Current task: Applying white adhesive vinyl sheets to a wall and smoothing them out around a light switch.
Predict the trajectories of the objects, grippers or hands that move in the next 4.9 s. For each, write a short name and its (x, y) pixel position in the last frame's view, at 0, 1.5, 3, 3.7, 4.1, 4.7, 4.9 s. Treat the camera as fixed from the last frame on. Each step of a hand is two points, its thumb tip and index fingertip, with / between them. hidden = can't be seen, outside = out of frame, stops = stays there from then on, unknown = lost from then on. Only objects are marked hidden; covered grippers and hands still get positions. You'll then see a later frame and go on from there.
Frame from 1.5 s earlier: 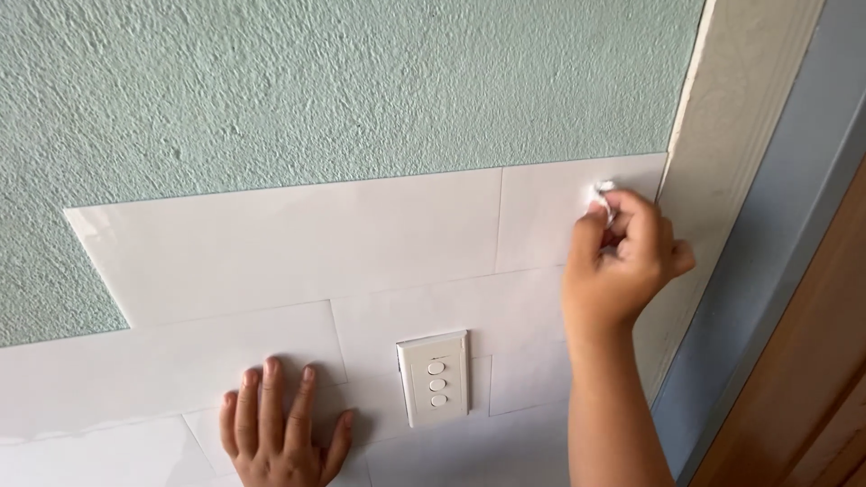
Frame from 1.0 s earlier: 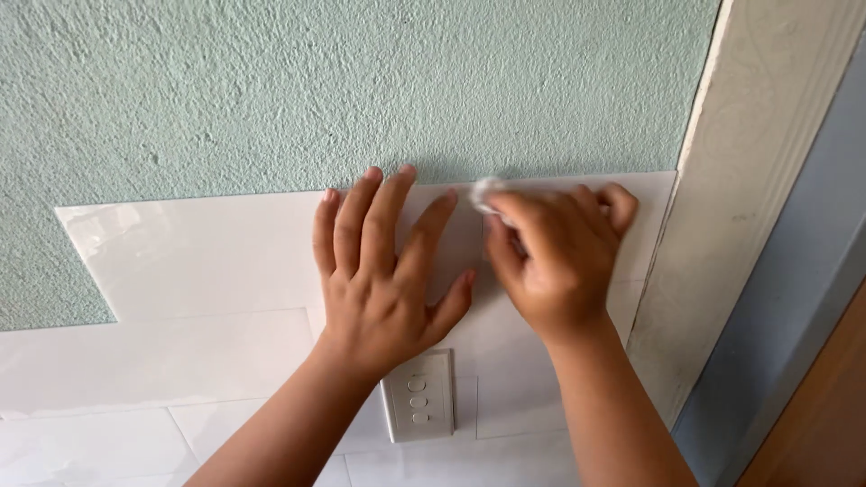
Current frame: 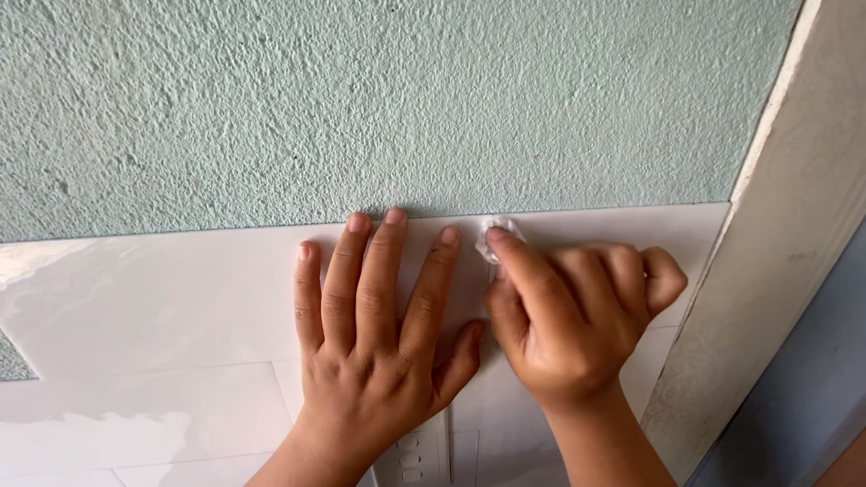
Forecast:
small crumpled white tissue wad: (497, 237) (533, 352) (637, 347) (603, 354) (553, 414) (369, 369) (360, 389)
left hand: (484, 328)/(448, 239) (513, 346)/(463, 240) (307, 401)/(222, 315) (314, 397)/(235, 318) (309, 396)/(233, 320) (314, 401)/(241, 324) (311, 399)/(241, 323)
right hand: (529, 254)/(508, 234) (553, 354)/(535, 359) (633, 354)/(647, 352) (610, 372)/(615, 368) (559, 411)/(559, 409) (376, 374)/(373, 371) (377, 380)/(369, 394)

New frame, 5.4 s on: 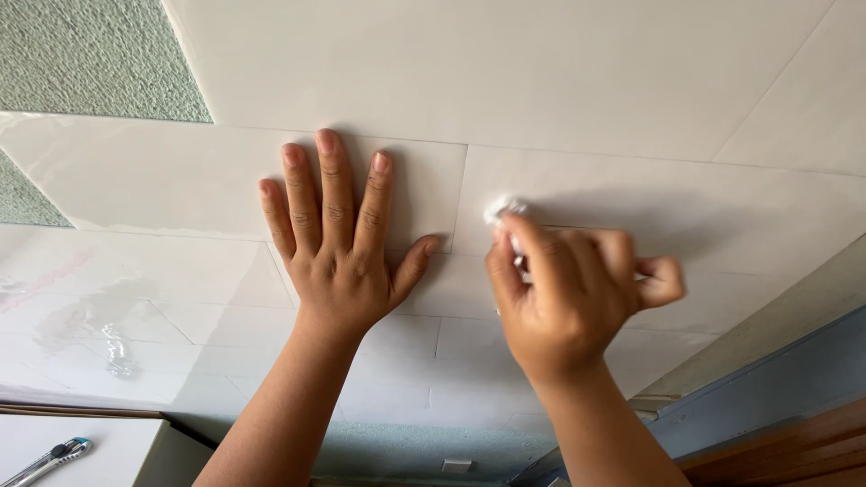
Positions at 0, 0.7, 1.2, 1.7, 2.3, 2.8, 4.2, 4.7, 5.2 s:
small crumpled white tissue wad: (505, 210) (487, 235) (521, 205) (495, 224) (488, 242) (508, 238) (510, 243) (510, 241) (500, 258)
right hand: (520, 214)/(507, 222) (514, 227)/(494, 239) (528, 209)/(514, 224) (510, 221)/(496, 230) (497, 239)/(489, 249) (520, 240)/(509, 250) (525, 239)/(512, 256) (524, 238)/(512, 252) (514, 253)/(505, 268)

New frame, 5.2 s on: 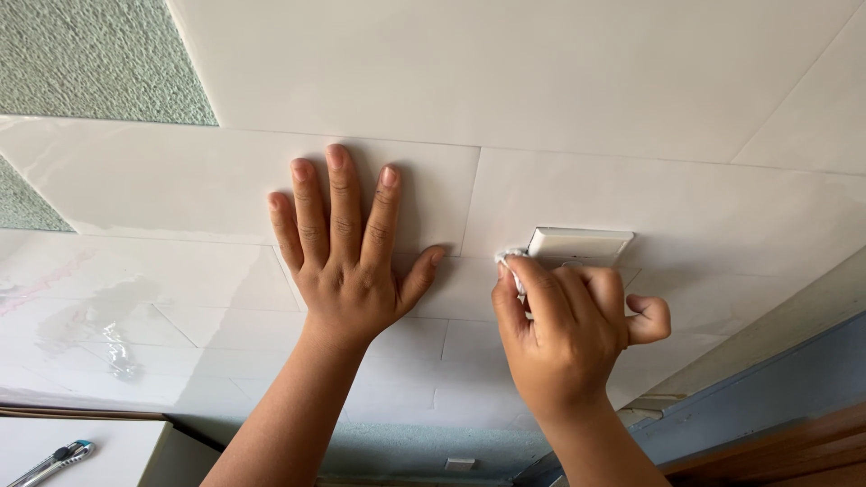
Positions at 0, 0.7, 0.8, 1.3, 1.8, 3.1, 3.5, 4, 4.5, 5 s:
small crumpled white tissue wad: (510, 258) (517, 255) (512, 268) (523, 251) (527, 258) (485, 246) (456, 269) (450, 258) (462, 248) (455, 250)
left hand: (441, 254)/(389, 171) (441, 253)/(388, 172) (442, 252)/(391, 172) (447, 258)/(395, 175) (451, 259)/(396, 175) (402, 284)/(351, 202) (388, 282)/(345, 202) (379, 281)/(344, 202) (376, 280)/(340, 205) (376, 283)/(341, 210)
right hand: (524, 253)/(515, 268) (535, 248)/(521, 264) (531, 260)/(518, 278) (546, 250)/(532, 265) (556, 257)/(531, 264) (486, 246)/(492, 258) (458, 266)/(460, 278) (455, 254)/(456, 271) (459, 248)/(461, 262) (457, 251)/(460, 256)

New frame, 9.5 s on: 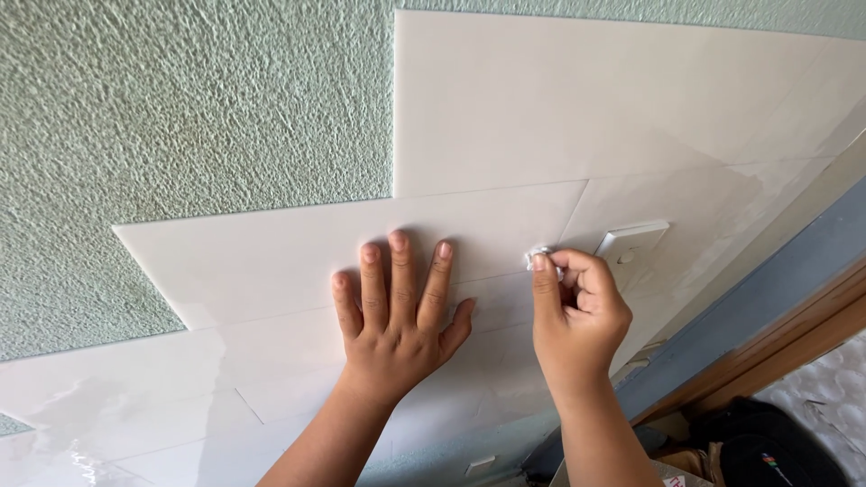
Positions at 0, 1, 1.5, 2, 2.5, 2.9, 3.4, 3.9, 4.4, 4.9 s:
small crumpled white tissue wad: (539, 257) (540, 265) (568, 245) (566, 321) (534, 321) (557, 308) (652, 277) (656, 258) (679, 199) (649, 254)
left hand: (474, 305)/(445, 250) (480, 307)/(451, 249) (473, 311)/(466, 257) (416, 352)/(450, 305) (410, 351)/(417, 309) (413, 346)/(407, 307) (520, 334)/(499, 301) (544, 319)/(530, 280) (536, 321)/(521, 285) (536, 322)/(521, 287)
right hand: (540, 260)/(547, 260) (545, 266)/(548, 271) (566, 244)/(574, 248) (568, 324)/(573, 318) (535, 322)/(542, 321) (563, 313)/(567, 309) (647, 278)/(659, 278) (650, 257)/(660, 256) (673, 200)/(682, 199) (641, 252)/(648, 251)

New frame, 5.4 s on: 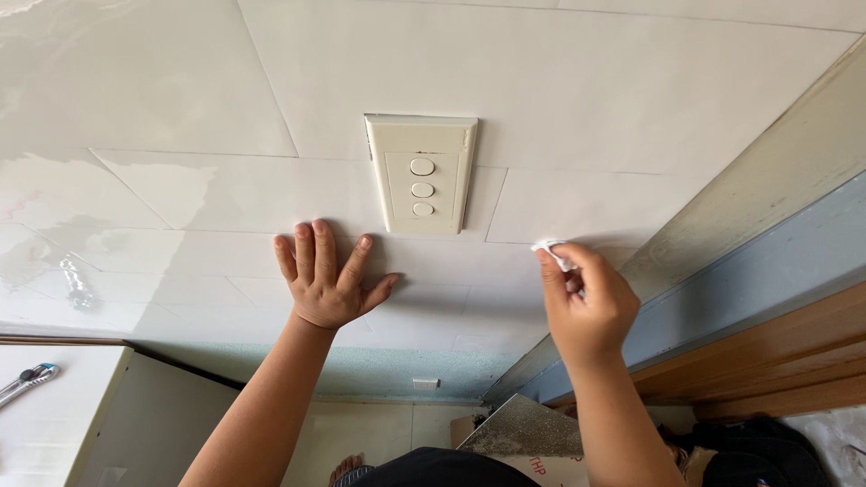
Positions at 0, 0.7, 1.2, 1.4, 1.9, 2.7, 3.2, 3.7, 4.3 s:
small crumpled white tissue wad: (551, 250) (528, 252) (595, 251) (492, 253) (567, 258) (424, 255) (419, 242) (408, 268) (410, 273)
left hand: (397, 279)/(371, 236) (395, 276)/(368, 233) (393, 278)/(367, 234) (393, 278)/(367, 234) (390, 277)/(372, 237) (318, 301)/(280, 268) (307, 297)/(278, 268) (308, 302)/(290, 275) (292, 304)/(291, 280)
right hand: (543, 249)/(558, 250) (525, 253)/(536, 252) (585, 248)/(596, 251) (495, 249)/(508, 252) (565, 256)/(576, 260) (428, 257)/(433, 257) (415, 247)/(423, 246) (405, 280)/(413, 273) (407, 270)/(414, 270)

